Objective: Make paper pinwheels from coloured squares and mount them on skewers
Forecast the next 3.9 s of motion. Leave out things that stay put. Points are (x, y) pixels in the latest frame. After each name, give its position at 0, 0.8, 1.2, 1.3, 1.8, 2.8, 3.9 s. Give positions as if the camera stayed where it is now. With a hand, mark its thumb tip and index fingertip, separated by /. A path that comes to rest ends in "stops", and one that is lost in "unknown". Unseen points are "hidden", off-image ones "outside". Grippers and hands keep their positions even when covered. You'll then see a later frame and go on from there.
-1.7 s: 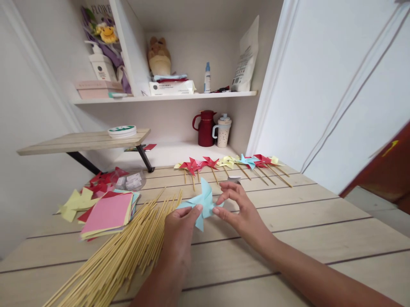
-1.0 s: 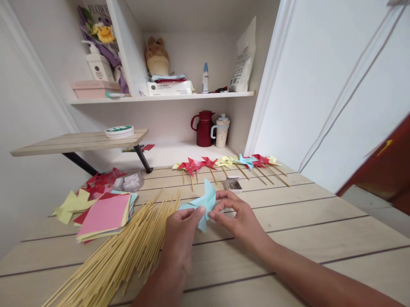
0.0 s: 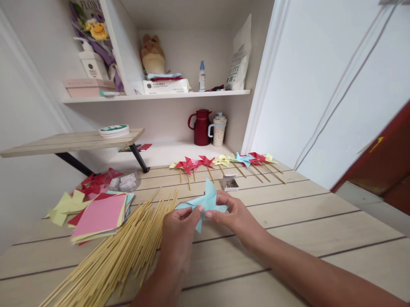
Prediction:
light blue paper pinwheel: (205, 203) (207, 204) (211, 204) (212, 206) (211, 214) (193, 205) (204, 203)
left hand: (206, 207)/(205, 210) (211, 209)/(200, 197) (206, 212)/(196, 190) (205, 214)/(201, 197) (205, 217)/(209, 215) (192, 206)/(187, 205) (204, 206)/(203, 207)
right hand: (206, 212)/(206, 206) (210, 209)/(217, 214) (217, 205)/(220, 208) (218, 209)/(219, 211) (216, 217)/(214, 221) (237, 174)/(234, 175) (207, 215)/(206, 211)

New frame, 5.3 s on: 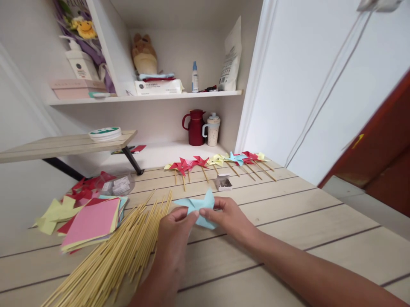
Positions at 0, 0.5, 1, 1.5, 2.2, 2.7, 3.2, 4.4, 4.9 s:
light blue paper pinwheel: (199, 209) (187, 203) (181, 200) (189, 204) (190, 202) (189, 202) (188, 204) (179, 201) (181, 201)
left hand: (200, 211)/(197, 212) (189, 205)/(183, 205) (183, 202)/(177, 201) (191, 206)/(186, 204) (192, 205)/(188, 212) (191, 205)/(188, 211) (191, 205)/(187, 205) (182, 202)/(181, 203) (182, 203)/(183, 201)
right hand: (200, 210)/(201, 215) (229, 180)/(227, 182) (243, 198)/(240, 200) (248, 204)/(247, 208) (220, 184)/(221, 180) (224, 179)/(223, 182) (225, 200)/(224, 204) (232, 194)/(229, 196) (198, 193)/(196, 186)

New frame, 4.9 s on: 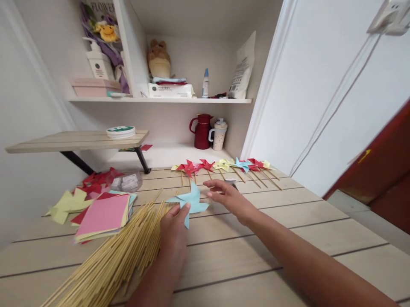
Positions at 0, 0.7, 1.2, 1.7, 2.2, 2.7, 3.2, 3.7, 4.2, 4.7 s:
light blue paper pinwheel: (190, 201) (201, 205) (203, 204) (203, 204) (204, 204) (206, 201) (205, 204) (204, 204) (195, 203) (190, 201)
left hand: (192, 203)/(191, 201) (202, 207)/(203, 210) (203, 208)/(203, 207) (202, 207)/(203, 209) (203, 207)/(203, 206) (204, 209)/(198, 202) (203, 207)/(199, 208) (202, 208)/(202, 210) (196, 206)/(193, 206) (189, 204)/(187, 206)
right hand: (208, 194)/(205, 187) (205, 212)/(203, 208) (206, 208)/(207, 210) (206, 207)/(207, 209) (207, 207)/(205, 207) (209, 203)/(207, 202) (207, 206)/(205, 206) (206, 208)/(204, 207) (216, 197)/(213, 199) (216, 208)/(212, 207)

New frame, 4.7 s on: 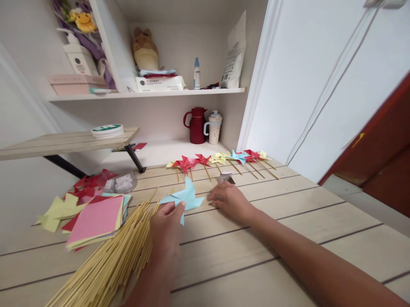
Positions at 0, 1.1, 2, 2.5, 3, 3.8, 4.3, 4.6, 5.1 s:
light blue paper pinwheel: (185, 199) (182, 198) (191, 197) (196, 198) (197, 197) (200, 199) (201, 196) (202, 197) (204, 203)
left hand: (184, 202)/(183, 204) (183, 201)/(182, 207) (190, 202)/(189, 205) (192, 204)/(194, 207) (194, 204)/(197, 207) (193, 206)/(197, 207) (195, 202)/(195, 205) (196, 203)/(197, 205) (195, 206)/(200, 207)
right hand: (213, 203)/(209, 202) (214, 204)/(211, 208) (203, 202)/(203, 205) (201, 203)/(204, 210) (203, 202)/(204, 208) (205, 202)/(205, 205) (206, 201)/(213, 184) (203, 201)/(203, 189) (205, 201)/(206, 201)

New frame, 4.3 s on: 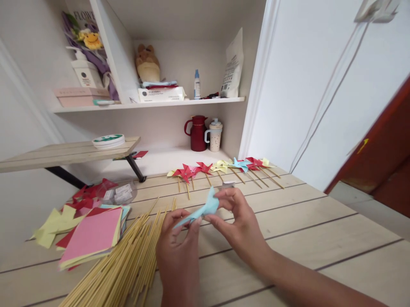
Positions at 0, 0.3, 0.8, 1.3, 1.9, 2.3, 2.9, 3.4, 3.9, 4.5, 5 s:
light blue paper pinwheel: (203, 209) (204, 210) (207, 217) (200, 222) (212, 236) (214, 239) (211, 227) (223, 195) (222, 200) stops
bamboo skewer: hidden hidden hidden hidden hidden hidden hidden (168, 243) (168, 243) (168, 242) (171, 254)
left hand: (197, 216)/(197, 220) (198, 217)/(199, 219) (197, 221)/(202, 221) (194, 224)/(200, 223) (198, 232)/(208, 225) (196, 235)/(211, 228) (198, 228)/(210, 218) (159, 213)/(161, 203) (162, 249)/(169, 255) (154, 264)/(163, 265) (164, 282)/(174, 286)
right hand: (208, 215)/(216, 196) (205, 215)/(205, 201) (208, 216)/(208, 216) (210, 214)/(208, 216) (218, 217)/(210, 218) (223, 223)/(213, 227) (223, 212)/(214, 217) (228, 193)/(225, 194) (225, 196)/(223, 198) stops

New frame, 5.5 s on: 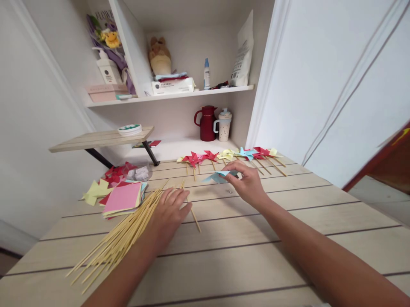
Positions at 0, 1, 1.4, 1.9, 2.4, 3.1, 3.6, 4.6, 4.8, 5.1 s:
light blue paper pinwheel: (220, 177) (226, 165) (226, 166) (225, 166) (226, 164) (226, 164) (217, 170) (210, 197) (207, 203) (216, 193)
bamboo skewer: (193, 213) (204, 225) (208, 218) (202, 229) (203, 228) (208, 202) (205, 198) (190, 184) (189, 181) (198, 183)
left hand: (184, 211)/(191, 209) (208, 197)/(213, 197) (204, 219)/(210, 220) (202, 214)/(205, 220) (209, 212)/(204, 210) (199, 202)/(204, 205) (200, 200)/(202, 203) (194, 183)/(197, 182) (193, 182)/(198, 184) (199, 185)/(205, 189)
right hand: (223, 173)/(222, 175) (227, 165)/(229, 165) (227, 166)/(229, 165) (225, 167)/(228, 167) (227, 165)/(229, 166) (226, 165)/(229, 166) (219, 172)/(220, 174) (219, 186)/(211, 188) (220, 194)/(206, 194) (222, 183)/(215, 183)

